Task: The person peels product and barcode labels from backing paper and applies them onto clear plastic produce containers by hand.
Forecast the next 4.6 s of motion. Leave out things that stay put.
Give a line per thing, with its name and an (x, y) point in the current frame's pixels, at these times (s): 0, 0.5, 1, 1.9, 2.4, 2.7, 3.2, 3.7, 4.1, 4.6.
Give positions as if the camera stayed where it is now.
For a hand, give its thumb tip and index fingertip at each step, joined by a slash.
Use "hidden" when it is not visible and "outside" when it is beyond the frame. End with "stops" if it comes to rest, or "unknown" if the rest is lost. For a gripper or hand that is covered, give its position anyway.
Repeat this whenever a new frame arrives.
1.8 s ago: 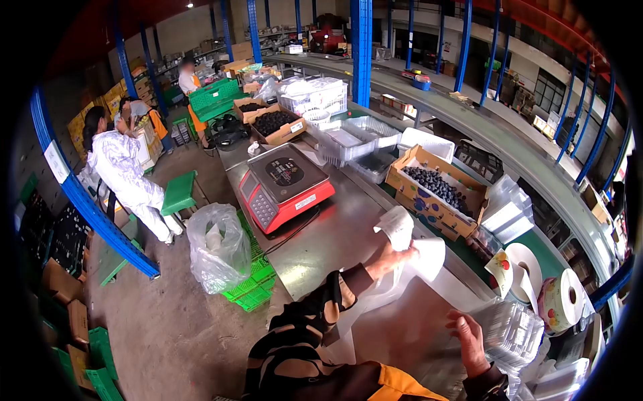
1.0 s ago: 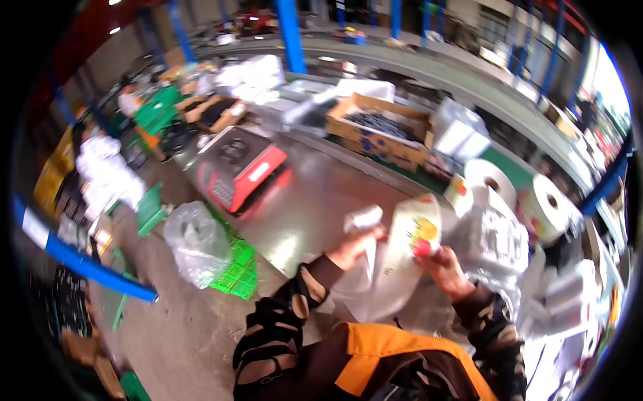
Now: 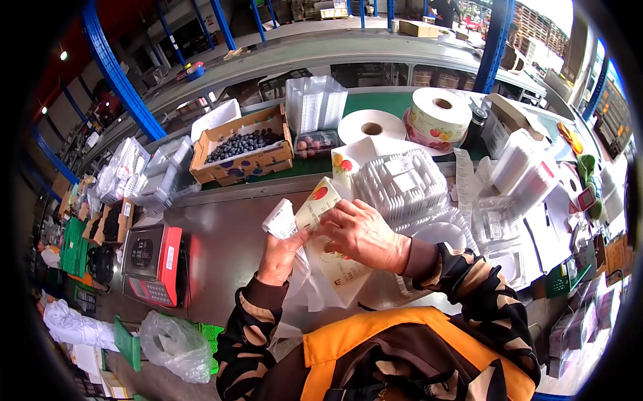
white barcode label strip: (280, 221) (295, 235) (305, 242) (226, 253) (342, 249) (360, 255) (372, 273) (392, 278) (357, 273) (358, 267)
long white label backing paper: (337, 269) (323, 223) (317, 232) (228, 232) stops
tomato product label: (340, 263) (338, 244) (350, 268) (448, 231) (433, 247) (431, 251) (436, 248) (430, 256) (424, 251) (428, 251)
left hand: (313, 229)/(300, 218) (322, 248)/(312, 237) (327, 253)/(316, 245) (241, 253)/(235, 246) (364, 256)/(363, 248) (383, 267)/(389, 260) (394, 277)/(403, 278) (393, 283)/(400, 278) (382, 288)/(384, 285) (383, 273)/(383, 269)
right hand: (332, 251)/(321, 231) (348, 259)/(340, 248) (356, 273)/(347, 264) (479, 210)/(483, 207) (462, 224)/(465, 223) (456, 236)/(464, 225) (467, 223)/(482, 208) (445, 281)/(437, 244) (446, 290)/(423, 273) (452, 284)/(423, 275)

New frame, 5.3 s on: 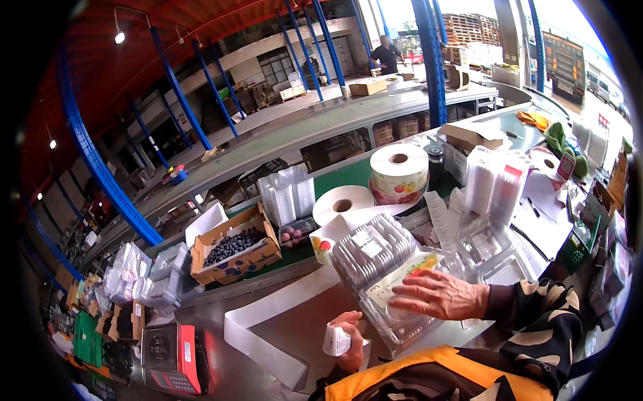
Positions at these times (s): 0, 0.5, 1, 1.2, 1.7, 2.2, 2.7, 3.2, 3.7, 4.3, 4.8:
white barcode label strip: (337, 340) (360, 331) (365, 331) (364, 330) (313, 329) (260, 338) (232, 299) (153, 325) (110, 364) (134, 351) (118, 347)
clear plastic clamshell container: (392, 273) (397, 250) (496, 256) (495, 263) (480, 256) stops
left hand: (357, 327)/(351, 326) (381, 323)/(382, 324) (381, 324)/(383, 322) (383, 324)/(384, 320) (338, 325)/(338, 313) (247, 343)/(229, 328) (268, 282)/(251, 249) (253, 296)/(232, 254) (248, 322)/(221, 269) (249, 312)/(223, 248) (258, 333)/(230, 261)
right hand: (418, 310)/(393, 301) (426, 224)/(428, 220) (512, 293)/(517, 286) (522, 291)/(537, 287) (417, 347)/(395, 335) outside unknown

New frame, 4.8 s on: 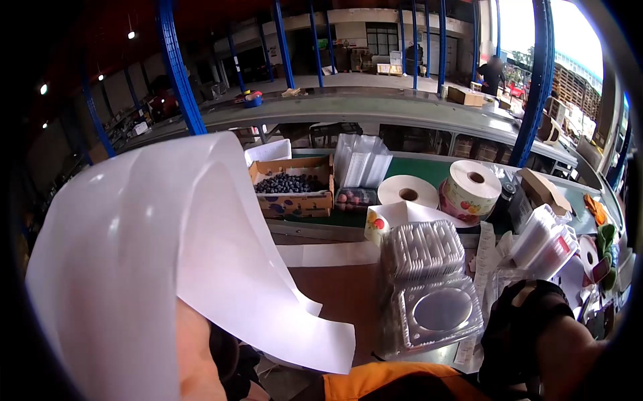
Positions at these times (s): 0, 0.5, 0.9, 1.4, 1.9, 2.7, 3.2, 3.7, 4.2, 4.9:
white barcode label strip: (151, 251) (323, 277) (366, 272) (375, 272) (381, 280) (368, 268) (369, 279) (361, 279) (368, 284) (372, 291)
small white barcode sticker: hidden hidden (368, 284) (382, 287) (392, 287) (428, 233) stops
small white barcode sticker: hidden hidden hidden hidden hidden (370, 272) (372, 291) (374, 282) (378, 292) (382, 293)
left hand: (354, 289)/(366, 200) (300, 298)/(338, 165) (365, 257)/(391, 241) (368, 265)/(373, 259) (372, 276)/(380, 276) (366, 269)/(360, 257) (368, 276)/(368, 265) (351, 271)/(352, 264) (371, 283)/(373, 274) (374, 287)/(377, 279)

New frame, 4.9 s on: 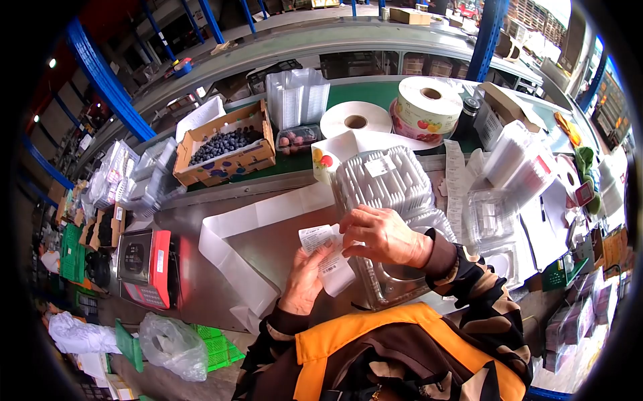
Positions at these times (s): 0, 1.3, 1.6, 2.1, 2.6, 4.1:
white barcode label strip: (325, 251) (245, 259) (165, 273) (218, 215) (208, 198) (160, 284)
long white label backing paper: (211, 229) (211, 229) (211, 229) (211, 229) (211, 229) (217, 308)
small white barcode sticker: (337, 251) (384, 171) (380, 167) (383, 170) (383, 170) hidden
left hand: (327, 243)/(330, 232) (205, 262)/(197, 212) (132, 260)/(114, 230) (235, 229)/(230, 222) (210, 207)/(209, 205) (182, 298)/(176, 276)
right hand: (351, 253)/(354, 243) (395, 166)/(402, 166) (388, 179)/(405, 160) (348, 232)/(348, 225) (343, 231)/(342, 226) (231, 284)/(220, 277)

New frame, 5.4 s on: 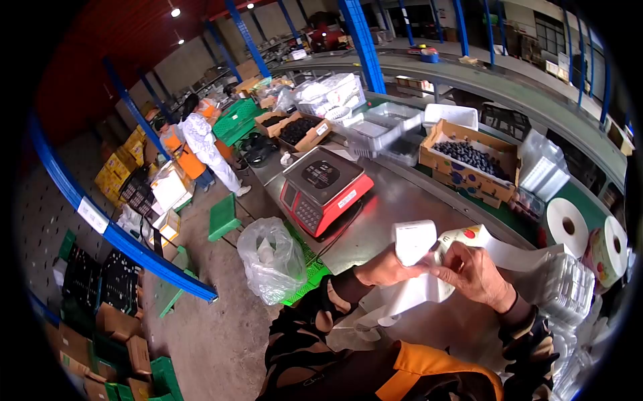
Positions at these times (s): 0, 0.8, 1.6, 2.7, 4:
white barcode label strip: (414, 244) (343, 184) (469, 279) (514, 344) (496, 347)
long white label backing paper: (427, 286) (429, 203) (391, 240) stops
tomato product label: (447, 256) (547, 242) (527, 302) (550, 355) (550, 356)
left hand: (423, 272)/(427, 253) (377, 188)/(375, 178) (485, 298)/(490, 290) (515, 356)/(520, 356) (500, 363)/(507, 359)
right hand: (436, 273)/(452, 269) (568, 227)/(561, 219) (554, 312)/(548, 297) (560, 361)/(563, 355) (527, 390)/(528, 368)

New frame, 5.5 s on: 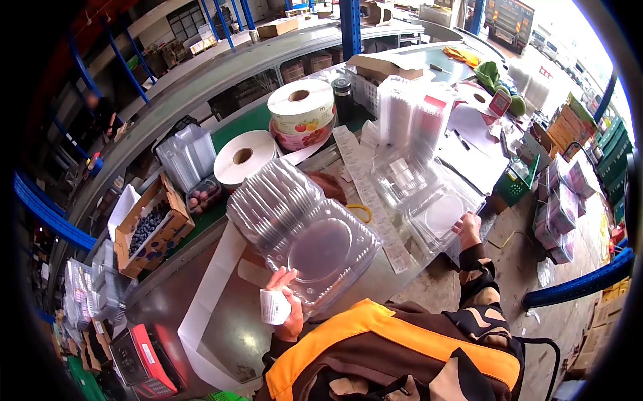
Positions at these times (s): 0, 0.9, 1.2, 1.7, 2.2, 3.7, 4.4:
white barcode label strip: (274, 306) (201, 293) (215, 286) (220, 286) (217, 282) (225, 290) (230, 298)
clear plastic clamshell container: (422, 194) (316, 223) stops
small white barcode sticker: (398, 168) (383, 187) stops
small white barcode sticker: hidden (214, 301) (227, 295) (242, 187) stops
left hand: (291, 291)/(290, 293) (202, 293)/(204, 274) (217, 288)/(217, 276) (213, 291)/(209, 282) (214, 288)/(204, 278) (220, 289)/(222, 282) (222, 294)/(221, 283)
right hand: (465, 215)/(465, 210) (232, 308)/(219, 288) (241, 293)/(233, 286) (246, 180)/(252, 178) (230, 226)/(231, 221) (242, 280)/(235, 275) (253, 288)/(249, 286)

